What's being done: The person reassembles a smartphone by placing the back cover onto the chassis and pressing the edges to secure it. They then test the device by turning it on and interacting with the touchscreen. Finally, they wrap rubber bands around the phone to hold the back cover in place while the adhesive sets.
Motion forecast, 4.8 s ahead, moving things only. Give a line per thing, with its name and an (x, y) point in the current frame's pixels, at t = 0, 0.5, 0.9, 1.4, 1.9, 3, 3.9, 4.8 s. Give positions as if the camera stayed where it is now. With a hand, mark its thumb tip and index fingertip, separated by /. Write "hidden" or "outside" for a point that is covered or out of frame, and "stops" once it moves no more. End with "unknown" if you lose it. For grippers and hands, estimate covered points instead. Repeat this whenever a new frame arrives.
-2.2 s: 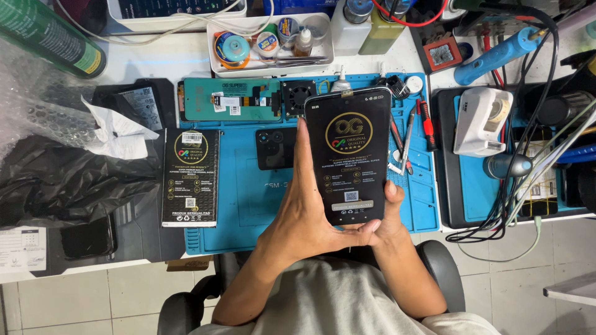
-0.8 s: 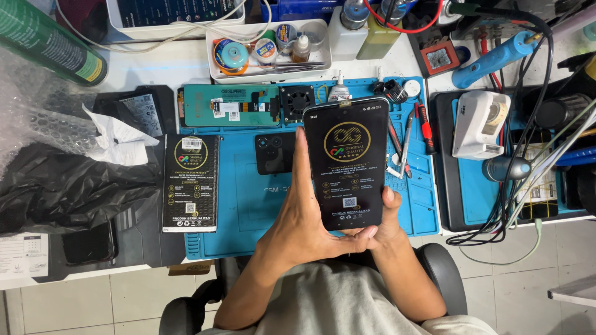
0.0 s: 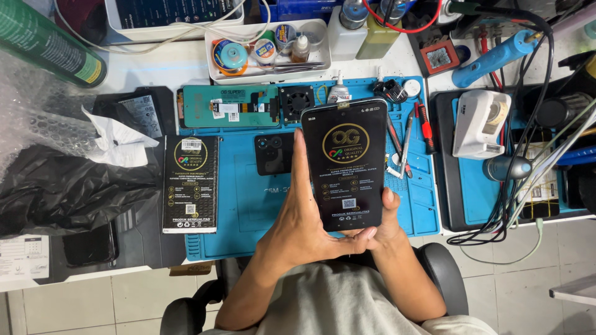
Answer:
smartphone without back cover: (346, 165) (350, 169) (372, 195) (354, 209) (349, 209) (344, 204) (347, 193) (353, 132)
left hand: (373, 237)/(294, 136) (370, 248)/(297, 141) (360, 225)/(318, 141) (350, 180)/(344, 157) (345, 177)/(331, 171) (352, 176)/(335, 156) (297, 160)/(292, 111) (371, 193)/(309, 134)
right hand: (391, 190)/(337, 181) (394, 195)/(337, 171) (408, 204)/(346, 158) (398, 216)/(324, 175) (392, 227)/(317, 202) (390, 224)/(319, 196) (402, 220)/(319, 184) (405, 176)/(320, 116)

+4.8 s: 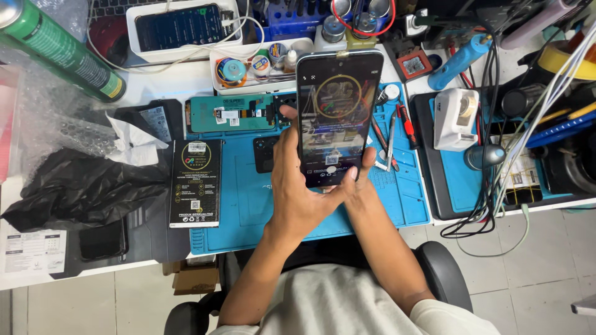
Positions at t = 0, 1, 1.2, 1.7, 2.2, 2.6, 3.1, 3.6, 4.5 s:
smartphone without back cover: (336, 119) (334, 123) (335, 123) (334, 123) (336, 121) (338, 123) (329, 141) (329, 150) (331, 134)
left hand: (355, 172)/(298, 119) (355, 180)/(297, 121) (357, 181)/(299, 122) (355, 183)/(300, 121) (349, 190)/(298, 117) (346, 200)/(299, 117) (327, 91)/(323, 73) (341, 155)/(338, 141) (336, 150)/(336, 134)
right hand: (384, 155)/(310, 113) (371, 152)/(304, 105) (371, 155)/(305, 104) (373, 157)/(308, 99) (377, 158)/(309, 100) (378, 161)/(310, 105) (376, 170)/(301, 130) (375, 174)/(312, 142) (377, 164)/(320, 138)

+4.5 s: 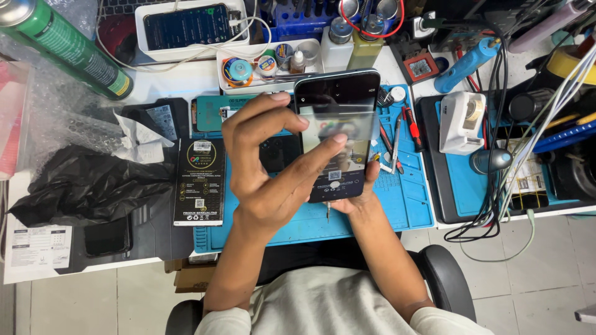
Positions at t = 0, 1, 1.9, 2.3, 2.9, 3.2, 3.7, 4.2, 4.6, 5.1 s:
smartphone without back cover: (335, 137) (336, 137) (342, 136) (346, 137) (347, 137) (344, 137) (347, 137) (347, 138) (341, 143) (335, 151)
left hand: (340, 152)/(341, 135) (348, 158)/(314, 108) (342, 207)/(294, 124) (337, 205)/(298, 126) (331, 209)/(299, 126) (330, 207)/(299, 125) (333, 205)/(300, 125) (329, 210)/(302, 126) (329, 209)/(291, 124) (336, 203)/(293, 87)
right hand: (381, 168)/(325, 141) (384, 160)/(319, 134) (386, 173)/(327, 134) (391, 173)/(328, 132) (394, 168)/(324, 127) (393, 169)/(321, 136) (394, 172)/(322, 143) (395, 173)/(321, 143) (389, 178)/(315, 151) (383, 181)/(309, 157)

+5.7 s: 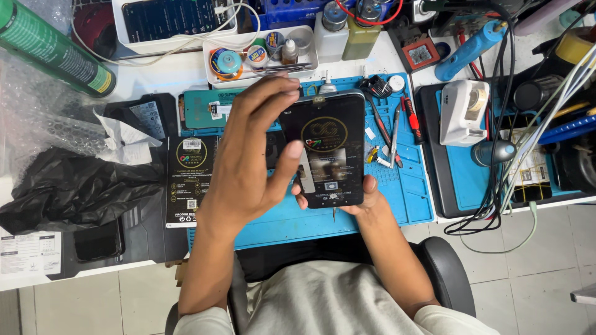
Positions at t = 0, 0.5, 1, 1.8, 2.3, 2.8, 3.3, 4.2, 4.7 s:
smartphone without back cover: (326, 150) (327, 148) (327, 147) (328, 148) (329, 149) (328, 149) (330, 150) (316, 154) (305, 171)
precision screwdriver with red cap: (333, 214) (334, 214) (334, 213) (335, 214) (336, 214) (335, 215) (336, 215) (359, 197) (375, 185)
left hand: (310, 149)/(289, 97) (332, 211)/(267, 91) (335, 204)/(275, 98) (333, 198)/(276, 101) (332, 209)/(274, 101) (333, 201)/(275, 100) (327, 183)/(276, 100) (336, 190)/(261, 107) (336, 205)/(267, 125)
right hand: (376, 182)/(309, 154) (377, 179)/(304, 152) (377, 180)/(303, 154) (378, 179)/(307, 151) (379, 181)/(310, 150) (380, 183)/(311, 146) (380, 180)/(310, 151) (355, 197)/(316, 129) (336, 221)/(371, 122)

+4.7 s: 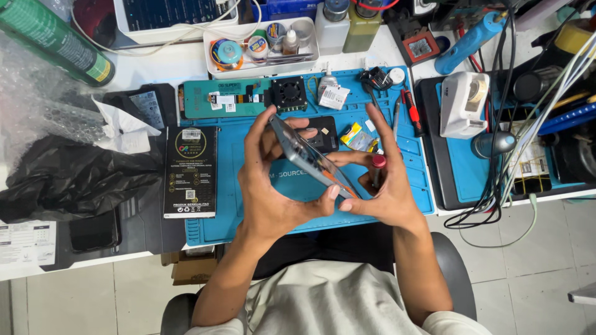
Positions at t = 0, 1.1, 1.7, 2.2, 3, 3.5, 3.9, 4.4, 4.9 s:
smartphone without back cover: (308, 156) (320, 189) (323, 189) (325, 185) (366, 151) (370, 143) (375, 142) (376, 142) (345, 159)
precision screwdriver with red cap: (377, 171) (359, 198) (342, 228) (353, 218) (413, 189) (408, 183) (413, 181) (437, 176) (445, 171)
small SIM tray: hidden hidden hidden hidden hidden hidden hidden (411, 168) (410, 151)
left hand: (339, 189)/(271, 109) (303, 220)/(279, 170) (304, 220)/(280, 172) (319, 209)/(288, 162) (407, 172)/(363, 122) (410, 163)/(366, 114) (416, 158)/(366, 113) (405, 150)/(365, 109) (337, 125)/(325, 116)
right hand: (339, 206)/(373, 109) (337, 217)/(340, 159) (339, 221)/(324, 210) (354, 213)/(340, 204) (389, 175)/(392, 170) (394, 173)/(394, 169) (399, 171)/(400, 167) (408, 172)/(403, 174) (394, 159)/(417, 161)

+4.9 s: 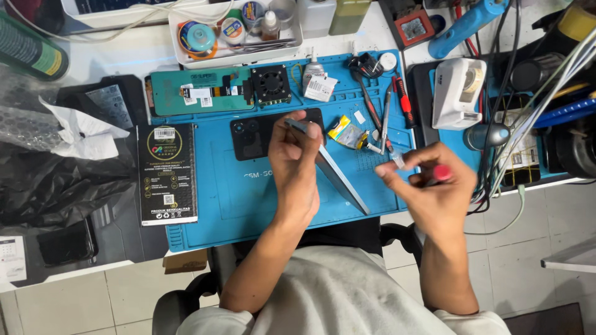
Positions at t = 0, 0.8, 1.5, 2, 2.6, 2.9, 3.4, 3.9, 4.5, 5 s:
smartphone without back cover: (328, 166) (279, 176) (266, 188) (254, 192) (266, 183) (280, 185) (269, 174) (252, 170) (218, 185) (236, 202)
precision screwdriver with red cap: (433, 176) (386, 161) (386, 117) (391, 130) stops
small SIM tray: (397, 159) (360, 146) (368, 138) (368, 138) (368, 138) (368, 138) (368, 138) (368, 138) hidden hidden
left hand: (318, 130)/(305, 117) (227, 137)/(252, 127) (203, 151)/(246, 136) (179, 157)/(241, 129) (190, 145)/(257, 116) (209, 144)/(275, 116) (190, 146)/(265, 103) (197, 185)/(259, 146) (166, 191)/(213, 153) (201, 202)/(227, 177)
right hand: (380, 164)/(404, 165) (365, 156)/(365, 148) (378, 119)/(387, 98) (373, 150)/(382, 122) (358, 202)/(356, 165) (356, 194)/(353, 161) (282, 247)/(319, 167) (265, 224)/(296, 164) (301, 91)/(297, 82) (309, 93)/(310, 84)

